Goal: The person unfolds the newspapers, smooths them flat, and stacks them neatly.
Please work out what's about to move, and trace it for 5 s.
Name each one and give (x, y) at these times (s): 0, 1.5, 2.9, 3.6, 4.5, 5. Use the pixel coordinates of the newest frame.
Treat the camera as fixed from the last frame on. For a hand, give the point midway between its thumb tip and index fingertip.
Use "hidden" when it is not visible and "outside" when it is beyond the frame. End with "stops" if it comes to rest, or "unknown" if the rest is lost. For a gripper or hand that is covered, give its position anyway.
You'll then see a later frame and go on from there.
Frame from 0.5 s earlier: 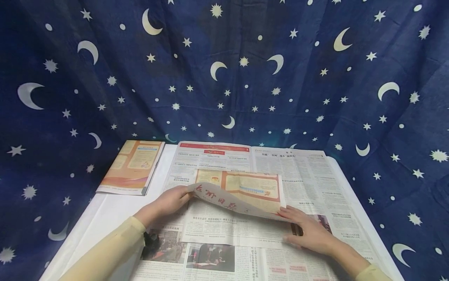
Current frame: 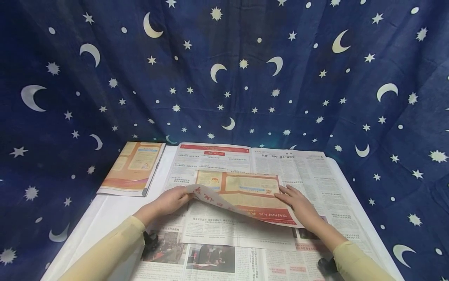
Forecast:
newspaper with red masthead and orange back page: (240, 206) (242, 193) (241, 204) (242, 207) (243, 210) (244, 210)
left hand: (200, 194) (201, 156) (204, 161) unknown
right hand: (280, 201) (287, 168) (286, 187) (286, 188) (288, 185) (283, 186)

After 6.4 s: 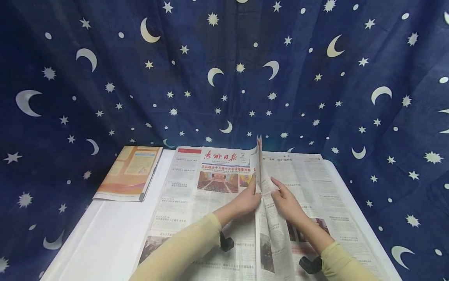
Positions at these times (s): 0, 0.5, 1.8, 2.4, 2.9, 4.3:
newspaper with red masthead and orange back page: (246, 215) (247, 215) (244, 211) (237, 211) (249, 211) (253, 210)
left hand: (258, 184) (258, 184) (210, 160) (175, 155) (163, 171) (163, 189)
right hand: (275, 184) (277, 185) (303, 186) (332, 181) (352, 184) (357, 203)

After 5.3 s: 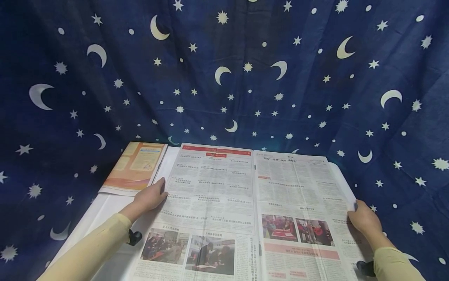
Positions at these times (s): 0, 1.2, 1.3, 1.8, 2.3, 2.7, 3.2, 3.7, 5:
newspaper with red masthead and orange back page: (135, 168) (135, 168) (135, 168) (135, 168) (140, 169) (141, 168) (141, 167) (158, 156) (243, 186)
left hand: (165, 187) (193, 206) (188, 199) (127, 177) (113, 183) (111, 181) (110, 178) (129, 169) (223, 195)
right hand: (360, 208) (302, 217) (300, 214) (257, 201) (191, 205) (173, 200) (171, 196) (183, 182) (266, 194)

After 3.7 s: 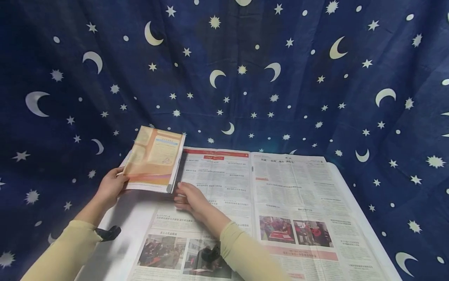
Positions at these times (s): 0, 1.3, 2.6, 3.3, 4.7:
newspaper with red masthead and orange back page: (154, 159) (239, 188) (243, 196) (242, 196) (220, 191)
left hand: (126, 173) (219, 197) (229, 211) (229, 211) (189, 168)
right hand: (179, 184) (263, 196) (268, 201) (259, 212) (242, 197)

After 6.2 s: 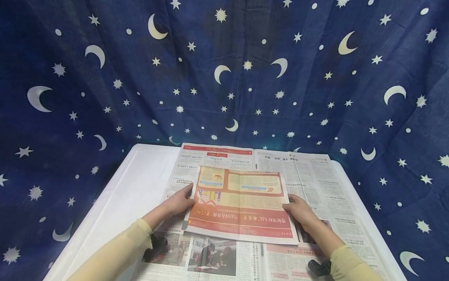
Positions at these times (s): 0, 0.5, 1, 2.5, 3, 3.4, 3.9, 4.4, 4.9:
newspaper with red masthead and orange back page: (240, 204) (240, 203) (240, 204) (242, 196) (243, 193) (242, 197) (242, 200) (244, 205) (245, 209)
left hand: (196, 191) (196, 188) (199, 188) (201, 156) (201, 145) (198, 144) (203, 160) (206, 169) (208, 170)
right hand: (286, 201) (287, 202) (287, 201) (292, 171) (295, 162) (291, 161) (290, 165) (288, 171) (294, 182)

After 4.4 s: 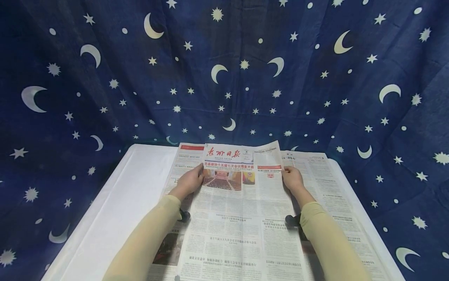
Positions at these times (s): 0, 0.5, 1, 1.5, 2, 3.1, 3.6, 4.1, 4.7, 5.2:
newspaper with red masthead and orange back page: (242, 205) (243, 208) (243, 210) (243, 210) (244, 210) (249, 209) (248, 209) (248, 208) (247, 210) (254, 211)
left hand: (204, 169) (206, 170) (247, 209) (247, 212) unknown
right hand: (286, 170) (292, 181) (294, 194) (290, 189) (282, 184) (267, 182) (266, 182) (283, 180) (330, 177) (360, 183)

